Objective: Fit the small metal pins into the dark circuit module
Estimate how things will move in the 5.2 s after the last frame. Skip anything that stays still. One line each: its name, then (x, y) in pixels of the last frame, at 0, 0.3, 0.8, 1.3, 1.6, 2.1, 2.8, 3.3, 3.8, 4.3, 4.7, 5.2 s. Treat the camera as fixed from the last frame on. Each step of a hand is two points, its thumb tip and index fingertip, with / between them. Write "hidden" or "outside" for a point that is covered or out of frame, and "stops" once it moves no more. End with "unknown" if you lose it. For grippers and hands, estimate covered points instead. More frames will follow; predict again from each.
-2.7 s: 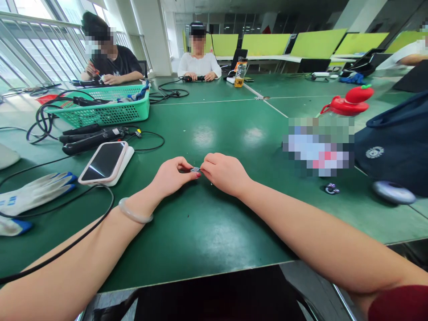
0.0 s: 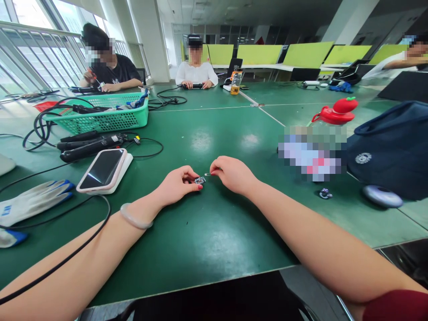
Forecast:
small dark circuit module: (199, 181) (198, 182) (198, 177) (193, 172) (183, 169) (168, 165) (150, 161) (185, 174) (167, 166) (191, 177) (192, 174) (193, 172)
left hand: (203, 187)/(197, 180) (203, 189)/(197, 182) (201, 183)/(197, 175) (199, 175)/(201, 167) (158, 165)/(160, 160) (153, 165)/(153, 163) (153, 162)/(155, 162) (190, 177)/(192, 182) (169, 167)/(171, 168) (197, 178)/(200, 181) (193, 177)/(200, 171) (192, 174)/(199, 168)
right hand: (213, 172)/(212, 175) (206, 178)/(205, 182) (203, 178)/(202, 176) (194, 180)/(198, 176) (203, 171)/(209, 172) (216, 163)/(216, 168) (213, 167)/(212, 170) (210, 171)/(207, 170) (208, 179)/(205, 179) (209, 185)/(208, 184) (207, 176)/(201, 176) (213, 164)/(204, 170)

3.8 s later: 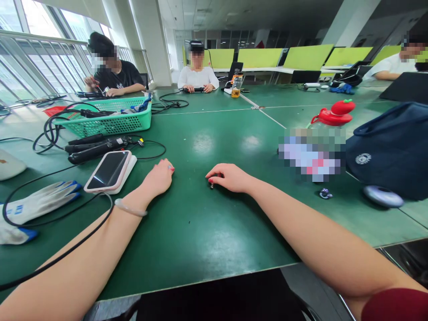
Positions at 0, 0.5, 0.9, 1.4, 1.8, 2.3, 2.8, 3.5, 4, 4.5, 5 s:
small dark circuit module: (170, 167) (193, 177) (193, 175) (195, 172) (194, 174) (193, 172) (197, 175) stops
left hand: (171, 168)/(173, 169) (198, 178)/(201, 181) (195, 177)/(202, 172) (194, 175)/(201, 168) (194, 176)/(201, 171) (195, 175)/(201, 169) (198, 179)/(202, 170) stops
right hand: (209, 179)/(207, 179) (210, 185)/(209, 184) (208, 176)/(203, 177) (214, 165)/(206, 171) (218, 167)/(213, 168) (216, 175)/(208, 170) (208, 167)/(210, 173) (207, 164)/(209, 173) (206, 177)/(207, 176) (206, 180)/(205, 175) (204, 179)/(203, 179)

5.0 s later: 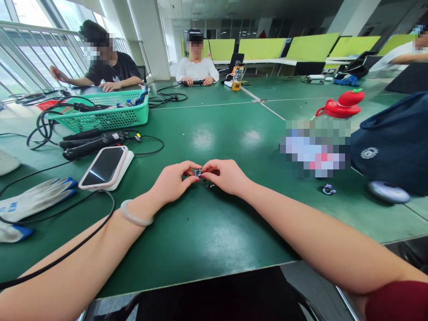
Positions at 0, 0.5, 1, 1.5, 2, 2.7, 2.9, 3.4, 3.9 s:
small dark circuit module: (197, 172) (200, 174) (194, 170) (196, 170) (205, 176) (204, 171) (204, 173) (205, 179) (202, 172)
left hand: (198, 178)/(201, 169) (200, 178)/(204, 164) (197, 176)/(204, 165) (197, 172)/(203, 166) (207, 176)/(212, 174) (207, 173)/(210, 167) (205, 175)/(209, 168) (210, 185)/(213, 178) (204, 175)/(206, 167)
right hand: (203, 175)/(202, 175) (204, 175)/(202, 176) (210, 171)/(206, 175) (212, 184)/(211, 181) (219, 184)/(211, 177) (211, 184)/(210, 185) (213, 184)/(213, 185) (211, 177)/(211, 181) (210, 182)/(210, 182)

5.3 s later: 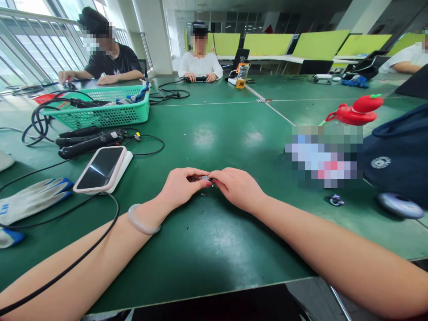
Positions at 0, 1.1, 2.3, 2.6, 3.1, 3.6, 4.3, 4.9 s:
left hand: (211, 182)/(210, 176) (206, 173)/(205, 165) (210, 186)/(212, 179) (208, 183)/(211, 175) (206, 180)/(208, 172) (207, 182)/(210, 173) (211, 185)/(213, 179) (211, 185)/(213, 179)
right hand: (215, 180)/(208, 179) (205, 195)/(205, 193) (213, 178)/(211, 182) (218, 175)/(214, 180) (215, 195)/(217, 194) (223, 184)/(225, 188) (215, 177)/(213, 181) (214, 178)/(211, 182)

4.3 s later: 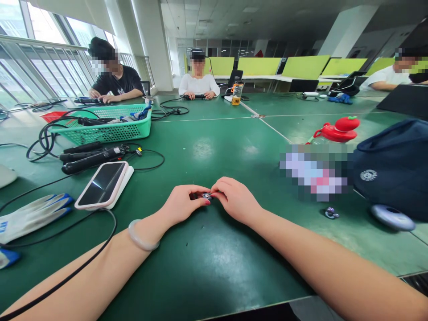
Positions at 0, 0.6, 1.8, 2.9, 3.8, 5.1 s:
small dark circuit module: (207, 195) (206, 196) (204, 190) (197, 190) hidden (190, 187)
left hand: (210, 200)/(212, 193) (210, 200)/(212, 194) (206, 192)/(210, 185) (201, 192)/(205, 180) (148, 177)/(149, 174) (190, 186)/(197, 182)
right hand: (214, 192)/(212, 196) (213, 193)/(210, 197) (208, 194)/(209, 192) (203, 196)/(208, 196) (210, 185)/(210, 193) (218, 170)/(222, 184)

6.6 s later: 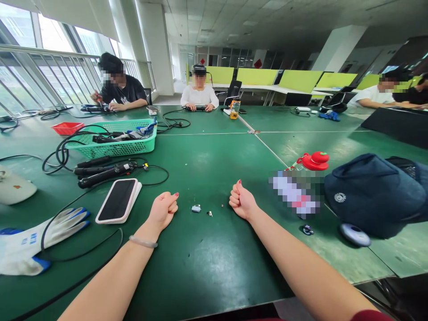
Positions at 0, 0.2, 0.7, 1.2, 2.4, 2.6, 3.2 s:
left hand: (179, 193)/(163, 204) (178, 193)/(163, 203) (175, 192)/(161, 203) (176, 192)/(161, 202) (189, 193)/(173, 198) (196, 199)/(181, 203) (203, 213)/(206, 211)
right hand: (239, 178)/(239, 193) (237, 179)/(237, 192) (241, 180)/(239, 190) (244, 178)/(242, 193) (223, 182)/(229, 193) (219, 187)/(225, 197) (215, 204)/(214, 210)

